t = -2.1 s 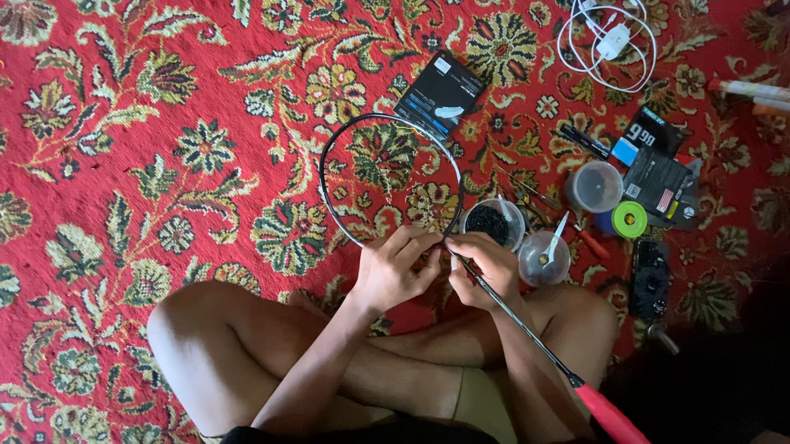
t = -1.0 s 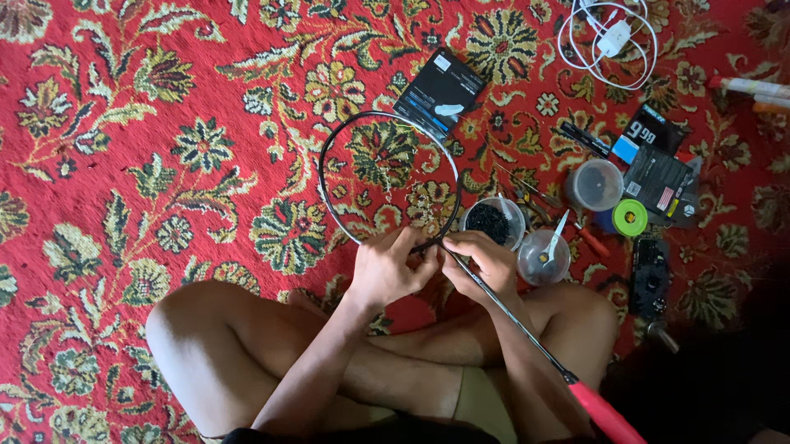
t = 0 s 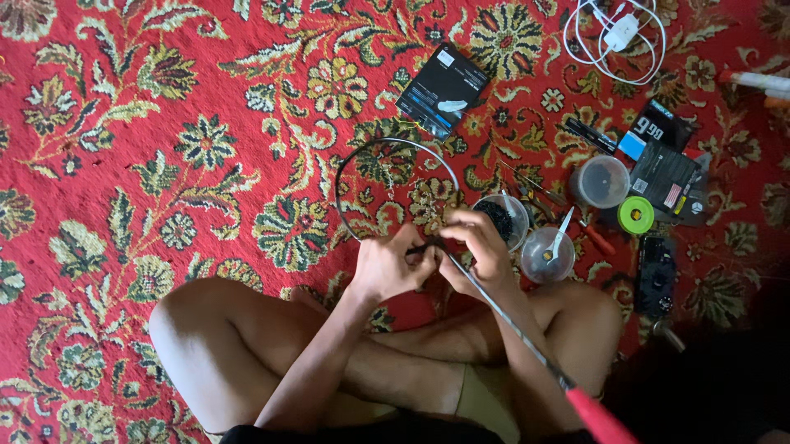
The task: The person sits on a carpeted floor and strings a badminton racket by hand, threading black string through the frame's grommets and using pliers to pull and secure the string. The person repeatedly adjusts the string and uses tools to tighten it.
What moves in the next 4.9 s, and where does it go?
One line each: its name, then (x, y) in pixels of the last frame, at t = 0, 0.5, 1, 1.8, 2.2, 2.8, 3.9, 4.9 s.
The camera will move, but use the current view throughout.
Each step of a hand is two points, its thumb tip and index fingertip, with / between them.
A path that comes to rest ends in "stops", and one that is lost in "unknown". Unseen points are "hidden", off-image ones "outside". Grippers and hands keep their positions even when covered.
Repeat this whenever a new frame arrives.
badminton racket with red grip: (442, 245) (446, 252) (447, 252) (459, 244) (458, 211) stops
left hand: (432, 253)/(420, 248) (432, 265)/(426, 252) (430, 262)/(424, 251) (429, 253)/(425, 256) (440, 242)/(442, 231) (443, 238)/(443, 210) (445, 237)/(446, 216) (439, 244)/(448, 219)
right hand: (440, 248)/(441, 233) (442, 258)/(442, 241) (443, 254)/(439, 239) (451, 249)/(448, 229) (492, 224)/(492, 225) (502, 215)/(507, 217) (506, 215)/(512, 204) (464, 236)/(473, 222)

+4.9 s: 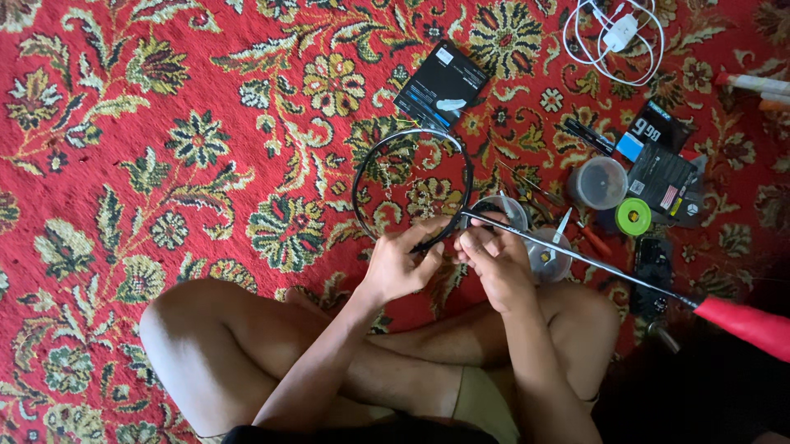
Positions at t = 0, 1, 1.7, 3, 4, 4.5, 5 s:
right hand: (464, 238)/(473, 224) (458, 236)/(468, 221) (465, 234)/(479, 220) (518, 210)/(531, 199) (499, 244)/(498, 229) (487, 237)/(478, 230) (454, 248)/(481, 232)

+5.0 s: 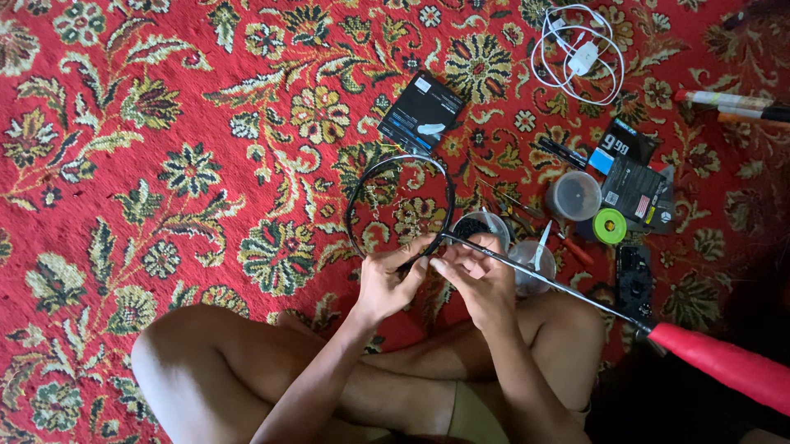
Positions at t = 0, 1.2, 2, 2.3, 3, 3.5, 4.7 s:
badminton racket with red grip: (444, 234) (452, 244) (449, 242) (441, 237) (452, 240) (449, 242) (439, 264)
left hand: (419, 261)/(428, 240) (435, 266)/(441, 245) (433, 266)/(435, 244) (428, 268)/(429, 248) (437, 268)/(441, 246) (429, 265)/(435, 242) (427, 275)/(402, 283)
right hand: (437, 264)/(462, 247) (464, 248)/(471, 237) (450, 260)/(456, 243) (434, 257)/(438, 247) (445, 260)/(446, 257) (437, 260)/(449, 248) (432, 273)/(427, 254)

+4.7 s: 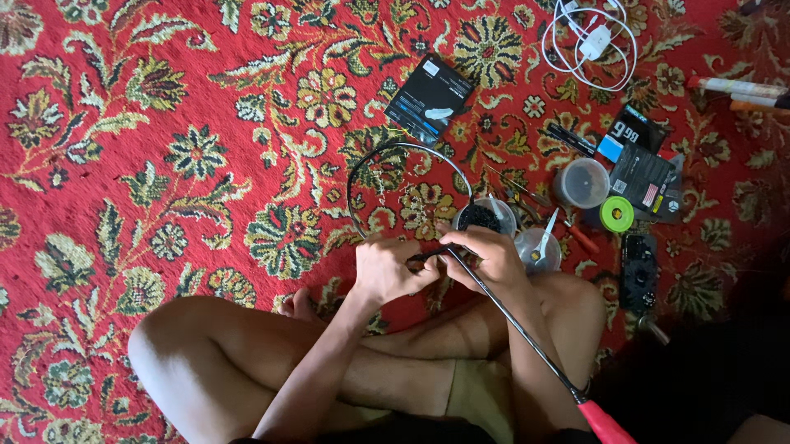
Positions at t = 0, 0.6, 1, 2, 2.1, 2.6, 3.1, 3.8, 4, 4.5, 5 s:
badminton racket with red grip: (447, 249) (450, 249) (450, 247) (452, 244) (451, 245) (453, 244) (456, 223) (410, 126) stops
left hand: (435, 260)/(409, 268) (426, 266)/(409, 266) (428, 265)/(407, 268) (422, 265)/(411, 267) (423, 266)/(409, 267) (426, 264)/(413, 268) (430, 247)/(422, 260) (402, 213)/(410, 205) (404, 216)/(409, 203) (409, 217)/(415, 200) (407, 219)/(412, 192)
right hand: (440, 258)/(435, 239) (439, 261)/(442, 240) (438, 260)/(443, 240) (441, 260)/(448, 241) (440, 260)/(447, 241) (441, 260)/(445, 237) (460, 248)/(479, 194) (471, 228)/(475, 226) (475, 229)/(471, 227) (490, 218)/(489, 218) (496, 216)/(500, 211)

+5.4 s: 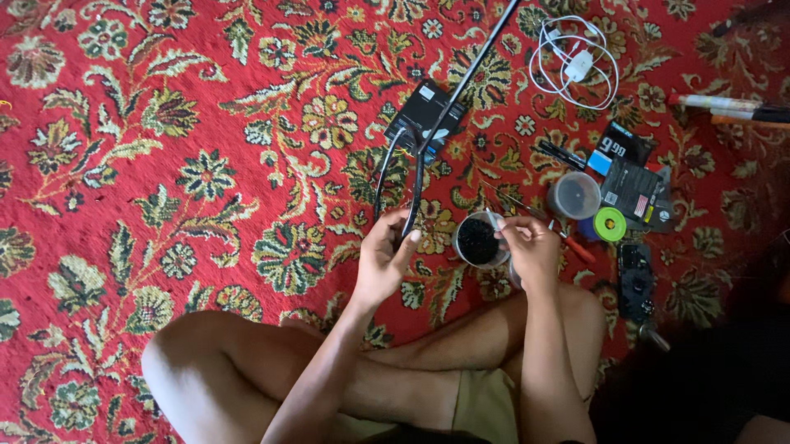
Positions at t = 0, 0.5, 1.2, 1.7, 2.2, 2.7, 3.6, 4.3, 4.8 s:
badminton racket with red grip: (421, 150) (428, 157) (435, 162) (438, 163) (426, 164) (427, 161) (429, 146) (444, 158) (430, 138)
left hand: (415, 235)/(412, 211) (421, 240)/(420, 220) (424, 245)/(425, 223) (420, 242)/(424, 222) (419, 238)/(414, 225) (422, 242)/(414, 222) (416, 238)/(413, 220) (424, 247)/(426, 231) (416, 233)/(405, 227)
right hand: (500, 224)/(502, 223) (440, 244)/(444, 234) (432, 240)/(448, 226) (436, 240)/(453, 231) (476, 228)/(476, 220) (443, 239)/(455, 220) (414, 241)/(442, 220) (415, 242)/(425, 233) (473, 249)/(473, 247)

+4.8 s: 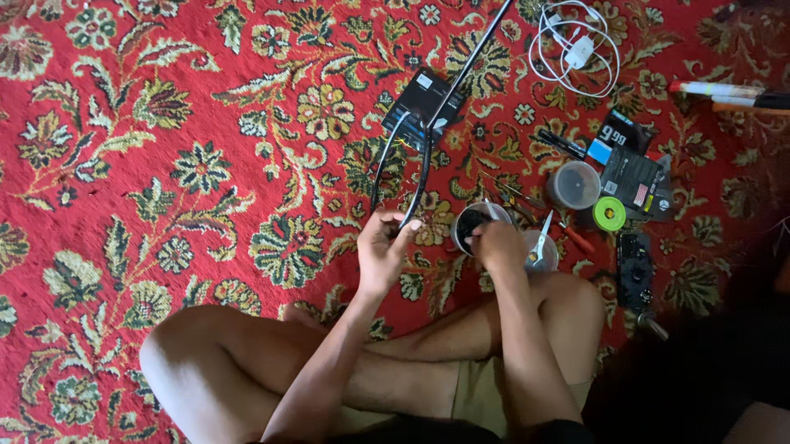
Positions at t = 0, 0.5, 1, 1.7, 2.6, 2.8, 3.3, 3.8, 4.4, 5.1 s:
badminton racket with red grip: (428, 127) (439, 130) (431, 128) (434, 134) (434, 137) (429, 137) (425, 139) (406, 139) (413, 141) (430, 148)
left hand: (414, 224)/(403, 218) (416, 224)/(405, 218) (422, 231)/(418, 214) (425, 235)/(423, 222) (426, 237)/(422, 226) (419, 233)/(412, 231) (410, 231)/(410, 230) (399, 241)/(404, 235) (394, 247)/(401, 238) (401, 247)/(405, 246)
right hand: (473, 240)/(473, 238) (482, 223)/(482, 221) (439, 232)/(433, 221) (437, 228)/(452, 216) (434, 226)/(449, 211) (444, 223)/(450, 212) (417, 241)/(423, 232) (410, 243)/(414, 235) (405, 240)/(418, 233) (404, 248)/(409, 244)

